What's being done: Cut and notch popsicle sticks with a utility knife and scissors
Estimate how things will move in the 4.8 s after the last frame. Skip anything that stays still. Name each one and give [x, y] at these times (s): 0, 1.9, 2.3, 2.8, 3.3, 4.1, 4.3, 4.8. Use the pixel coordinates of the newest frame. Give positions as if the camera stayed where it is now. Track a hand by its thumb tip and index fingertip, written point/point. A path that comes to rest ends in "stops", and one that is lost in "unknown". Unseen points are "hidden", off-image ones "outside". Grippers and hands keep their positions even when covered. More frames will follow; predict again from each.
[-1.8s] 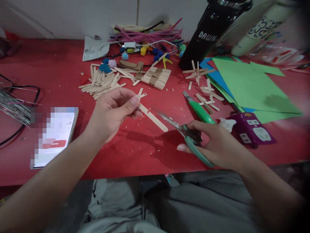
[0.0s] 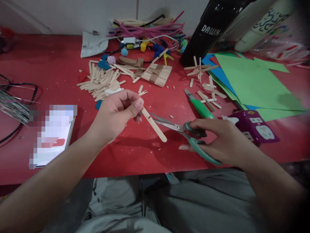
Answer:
left hand: [150, 101]/[140, 107] [141, 106]/[134, 120] [140, 106]/[135, 116] [142, 108]/[137, 116] [144, 107]/[135, 119] [149, 109]/[136, 118] stops

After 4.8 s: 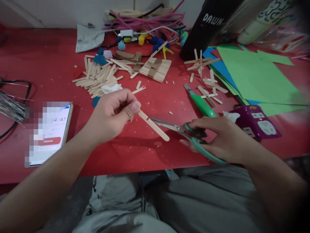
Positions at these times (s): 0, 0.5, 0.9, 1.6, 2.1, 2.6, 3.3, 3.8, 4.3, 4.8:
notched wooden popsicle stick: [153, 125] [152, 123] [152, 124] [152, 122] [154, 120] [146, 122] [156, 125] [155, 129] [154, 127] [154, 125]
left hand: [145, 105]/[133, 116] [140, 105]/[132, 114] [139, 107]/[132, 114] [138, 108]/[131, 116] [140, 107]/[132, 115] [141, 105]/[129, 115] [146, 108]/[133, 117] [147, 111]/[136, 118] [144, 111]/[134, 117] [143, 111]/[134, 117]
right hand: [183, 140]/[187, 139] [182, 139]/[189, 141] [182, 139]/[191, 143] [183, 142]/[194, 145] [183, 138]/[193, 140] [190, 139]/[194, 139] [188, 137]/[194, 140] unknown

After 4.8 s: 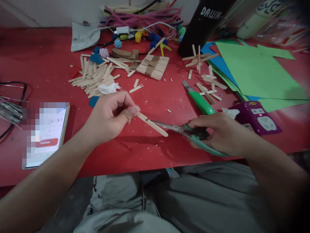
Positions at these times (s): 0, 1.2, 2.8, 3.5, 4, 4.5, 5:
green-handled scissors: [183, 130] [182, 129] [183, 130] [184, 120] [172, 114] [165, 112] [165, 112]
notched wooden popsicle stick: [152, 124] [154, 125] [155, 133] [155, 125] [165, 127] [166, 134] [165, 140]
left hand: [140, 110]/[131, 116] [144, 108]/[133, 117] [151, 115]/[132, 122] [145, 107]/[133, 116] [158, 111]/[140, 120] [161, 114]/[142, 123] [166, 116]/[142, 125]
right hand: [189, 135]/[194, 139] [187, 136]/[196, 139] [189, 133]/[191, 137] [188, 127]/[191, 126] [178, 121]/[168, 122] [160, 127]/[154, 130] [156, 131]/[159, 134]

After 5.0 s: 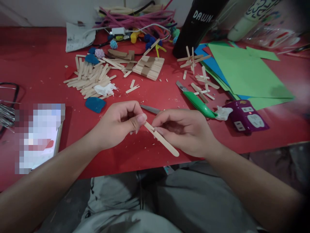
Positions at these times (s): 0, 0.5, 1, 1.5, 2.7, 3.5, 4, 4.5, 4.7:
green-handled scissors: [159, 111] [159, 111] [159, 111] [159, 111] [159, 111] [159, 111] [172, 117] [184, 110] [183, 113]
notched wooden popsicle stick: [161, 138] [158, 139] [161, 130] [161, 134] [165, 106] [164, 107] [151, 112] [140, 117] [141, 117]
left hand: [161, 116]/[139, 125] [154, 116]/[138, 125] [153, 112]/[135, 122] [159, 112]/[138, 123] [154, 124]/[145, 140] [144, 114]/[145, 121] [140, 112]/[139, 115] [129, 96]/[125, 113] [133, 95]/[125, 112]
right hand: [152, 131]/[155, 134] [146, 129]/[149, 131] [149, 132]/[146, 129] [151, 128]/[147, 128] [153, 119]/[156, 127] [179, 92]/[178, 92] [180, 131]/[184, 128] [185, 124]/[185, 118] [177, 130]/[185, 123]

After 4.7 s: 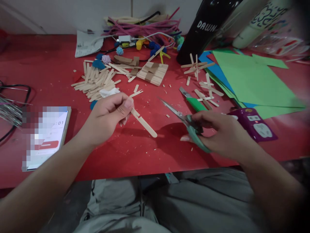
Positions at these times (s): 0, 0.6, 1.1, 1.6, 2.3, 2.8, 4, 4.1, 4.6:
green-handled scissors: [185, 120] [176, 128] [173, 129] [173, 130] [175, 130] stops
notched wooden popsicle stick: [143, 122] [144, 122] [145, 123] [144, 126] [151, 126] [149, 125] [149, 122] [149, 121] [149, 126]
left hand: [136, 101]/[129, 116] [139, 102]/[130, 112] [142, 103]/[132, 115] [140, 106]/[134, 118] [142, 103]/[132, 121] [143, 104]/[132, 120] [140, 107]/[130, 120] [138, 107]/[130, 120] [139, 110]/[131, 123]
right hand: [180, 136]/[188, 129] [175, 141]/[185, 133] [175, 136]/[183, 134] [176, 138]/[179, 133] [176, 139]/[179, 133] [177, 137]/[179, 133] [178, 135]/[184, 136] [178, 136]/[186, 135] [177, 135]/[184, 136]

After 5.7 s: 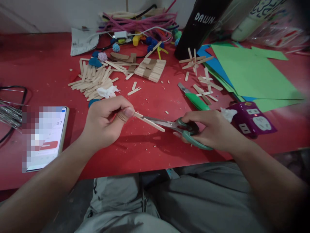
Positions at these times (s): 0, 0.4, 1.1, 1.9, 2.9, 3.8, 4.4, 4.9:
green-handled scissors: [175, 126] [175, 126] [175, 127] [174, 131] [167, 108] stops
notched wooden popsicle stick: [149, 122] [149, 123] [149, 128] [146, 144] [166, 134] [163, 139] [166, 131] [166, 115]
left hand: [135, 108]/[130, 121] [134, 108]/[131, 120] [142, 110]/[129, 124] [148, 115]/[130, 130] [156, 114]/[140, 132] [153, 119]/[140, 131] [153, 115]/[136, 133] [160, 120]/[147, 138]
right hand: [176, 131]/[186, 132] [177, 131]/[185, 131] [178, 130]/[183, 132] [177, 131]/[178, 131] [157, 129]/[148, 131] [149, 133]/[151, 134] [153, 131]/[153, 130] [154, 127]/[158, 130]

